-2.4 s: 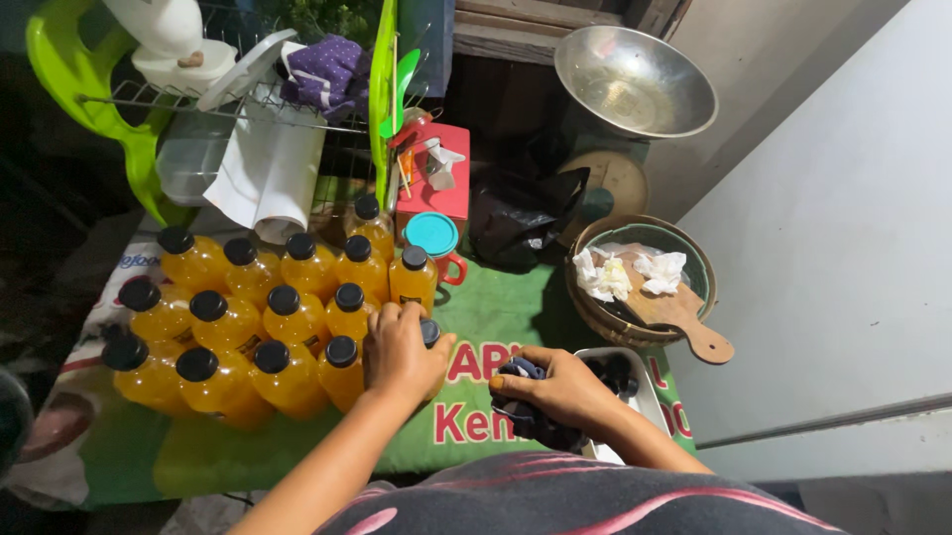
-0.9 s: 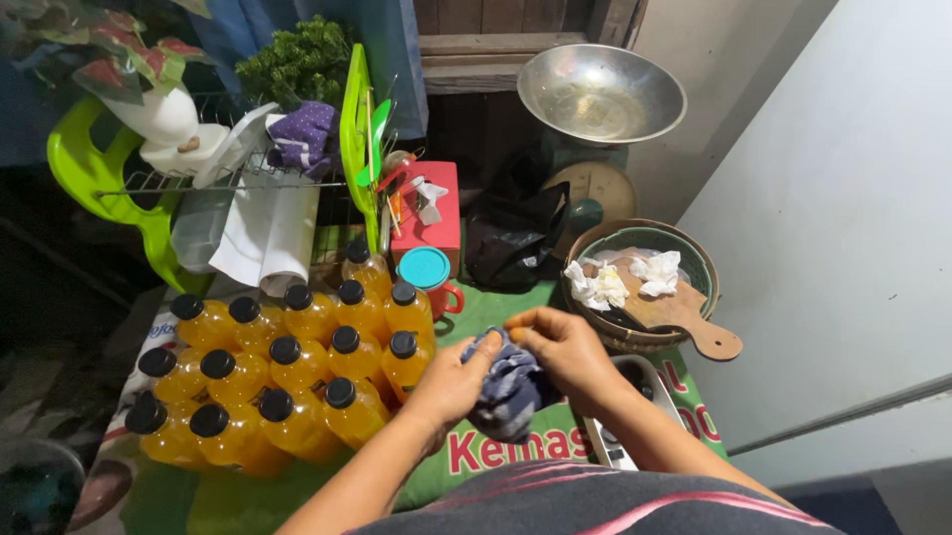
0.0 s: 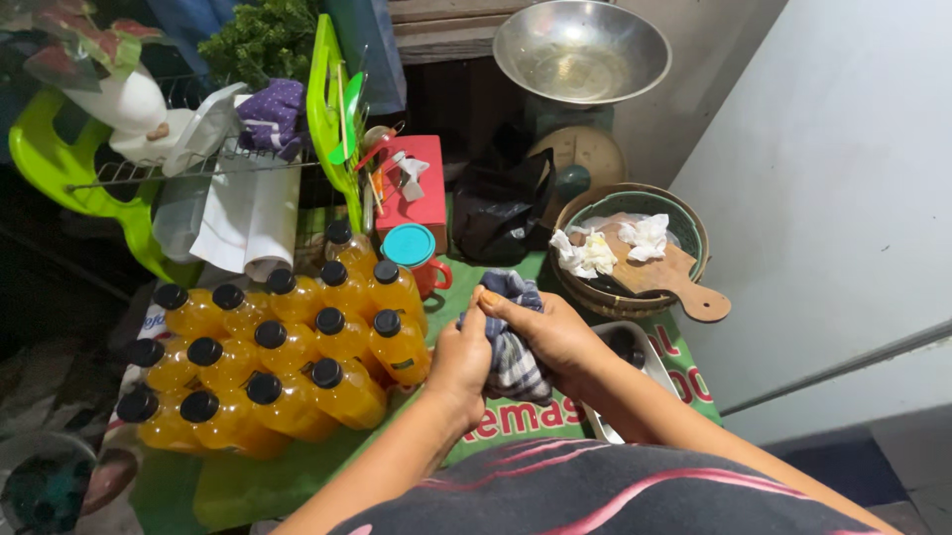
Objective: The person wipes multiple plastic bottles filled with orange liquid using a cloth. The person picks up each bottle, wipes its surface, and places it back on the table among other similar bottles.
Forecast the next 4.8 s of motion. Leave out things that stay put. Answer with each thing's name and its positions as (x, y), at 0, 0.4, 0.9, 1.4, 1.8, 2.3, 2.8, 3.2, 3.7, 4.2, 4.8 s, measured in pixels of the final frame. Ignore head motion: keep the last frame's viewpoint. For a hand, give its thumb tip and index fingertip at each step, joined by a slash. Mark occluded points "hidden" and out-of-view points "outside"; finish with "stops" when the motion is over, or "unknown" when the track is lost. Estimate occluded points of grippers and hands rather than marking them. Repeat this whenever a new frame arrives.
dark plaid cloth: (512, 339) (510, 319) (502, 332) (484, 336) (471, 332) (393, 333) (392, 335) (402, 335) (411, 307) (444, 327) (503, 353)
orange drink bottle with black cap: (350, 253) (350, 253) (350, 253) (350, 253) (350, 253) (350, 253) (350, 253) (352, 259) (258, 171) (380, 211) (425, 244)
left hand: (473, 295)/(501, 312) (470, 298)/(479, 306) (508, 316)/(500, 342) (471, 325)/(477, 337) (476, 330)/(446, 307) (391, 338)/(390, 303) (357, 246)/(348, 211) (358, 250)/(354, 231) (278, 129)/(258, 101) (366, 99)/(362, 67) (442, 211)/(405, 157)
right hand: (489, 298)/(477, 314) (506, 308)/(528, 271) (497, 265)/(483, 285) (468, 346)/(463, 299) (483, 270)/(458, 311) (367, 358)/(357, 285) (365, 312)/(383, 303) (378, 308)/(401, 302) (407, 257)/(396, 267) (482, 248)/(390, 272) (488, 284)/(446, 309)

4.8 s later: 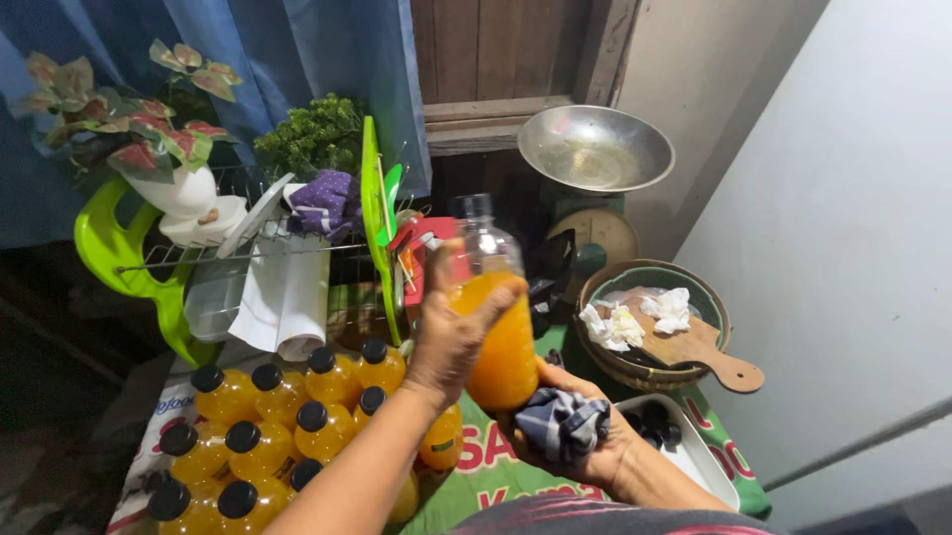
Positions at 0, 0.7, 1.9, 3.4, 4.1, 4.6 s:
dark plaid cloth: (562, 424) (531, 325) (550, 445) (579, 375) (590, 414) (566, 424)
orange drink bottle with black cap: (492, 320) (500, 369) (547, 333) (522, 338) (522, 343) (520, 334)
left hand: (516, 290)/(475, 242) (485, 304)/(490, 291) (587, 335)/(542, 245) (554, 356)/(536, 276) (528, 343)/(537, 250) (556, 342)/(534, 256)
right hand: (543, 356)/(503, 381) (505, 331)/(520, 293) (531, 345)/(486, 363) (565, 284)/(534, 288) (544, 322)/(515, 325) (533, 349)/(507, 362)

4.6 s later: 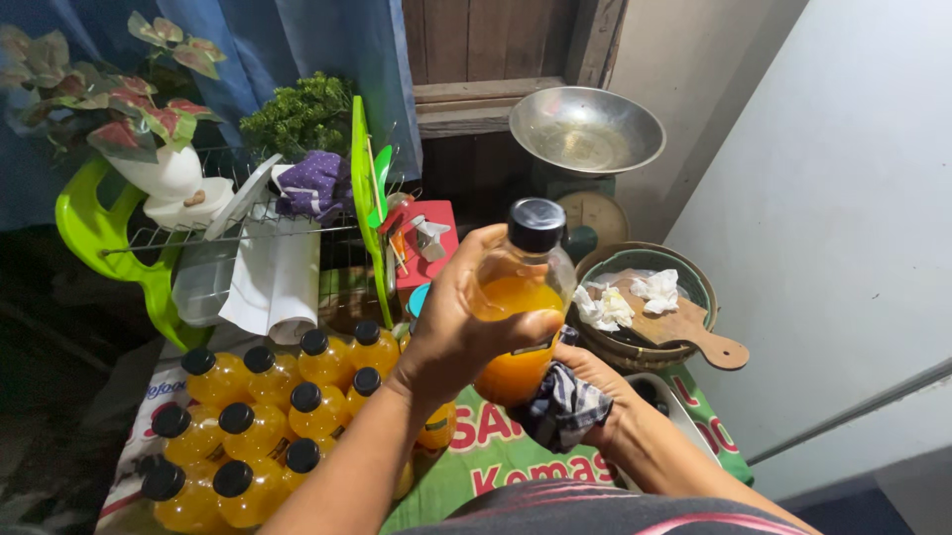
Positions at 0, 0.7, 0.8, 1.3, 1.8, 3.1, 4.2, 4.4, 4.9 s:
dark plaid cloth: (562, 404) (556, 319) (554, 328) (590, 377) (502, 415) (444, 429) (545, 412) (570, 392) (543, 412)
orange drink bottle with black cap: (519, 315) (516, 367) (520, 371) (557, 440) (487, 473) (433, 465) stops
left hand: (556, 321)/(534, 236) (558, 396)/(515, 325) (564, 403)/(521, 332) (485, 432)/(459, 377) (396, 448)/(417, 385) (401, 452)/(422, 381) (543, 372)/(538, 400) (503, 382)/(505, 414) (535, 384)/(527, 308)
right hand: (530, 331)/(504, 344) (507, 346)/(521, 289) (511, 363)/(522, 298) (557, 403)/(577, 370) (470, 444)/(487, 402) (432, 462)/(436, 423) (579, 327)/(556, 333) (667, 286)/(633, 302) (576, 326)/(561, 320)

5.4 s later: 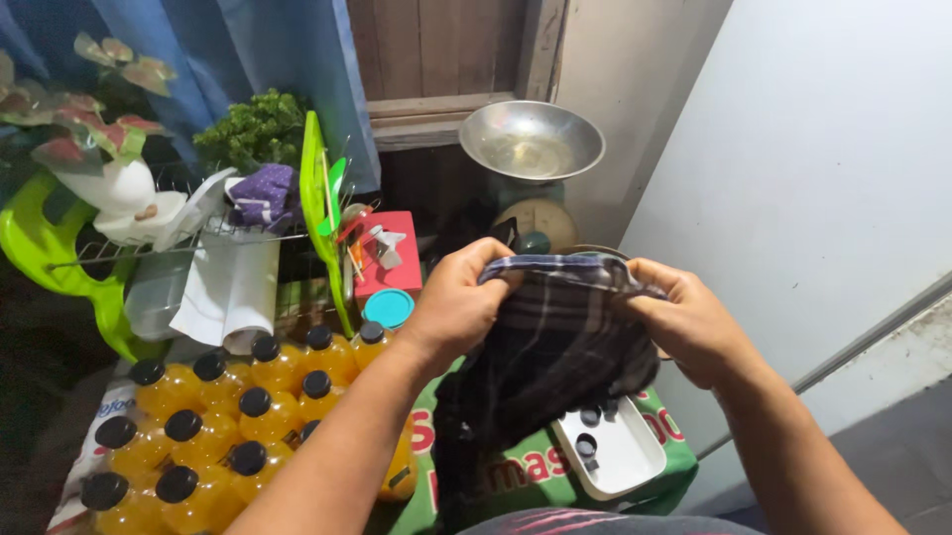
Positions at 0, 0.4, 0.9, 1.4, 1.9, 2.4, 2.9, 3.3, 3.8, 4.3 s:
dark plaid cloth: (538, 349) (562, 364) (564, 347) (595, 370) (538, 328) (564, 355) (559, 354) (516, 295) (582, 275) (588, 283)
left hand: (515, 282)/(519, 281) (502, 294)/(532, 281) (503, 292)/(525, 266) (603, 248)/(596, 259) (365, 255)/(373, 248) (438, 254)/(460, 239) (559, 271)/(572, 269) (484, 202)/(504, 188) (448, 203)/(463, 189) (452, 218)/(470, 202)
right hand: (613, 299)/(597, 283) (653, 293)/(638, 284) (672, 290)/(660, 292) (588, 273)/(560, 262) (697, 272)/(676, 253) (699, 237)/(702, 232) (606, 282)/(589, 268) (591, 349)/(576, 328) (723, 164)/(720, 155) (743, 168)/(757, 162)

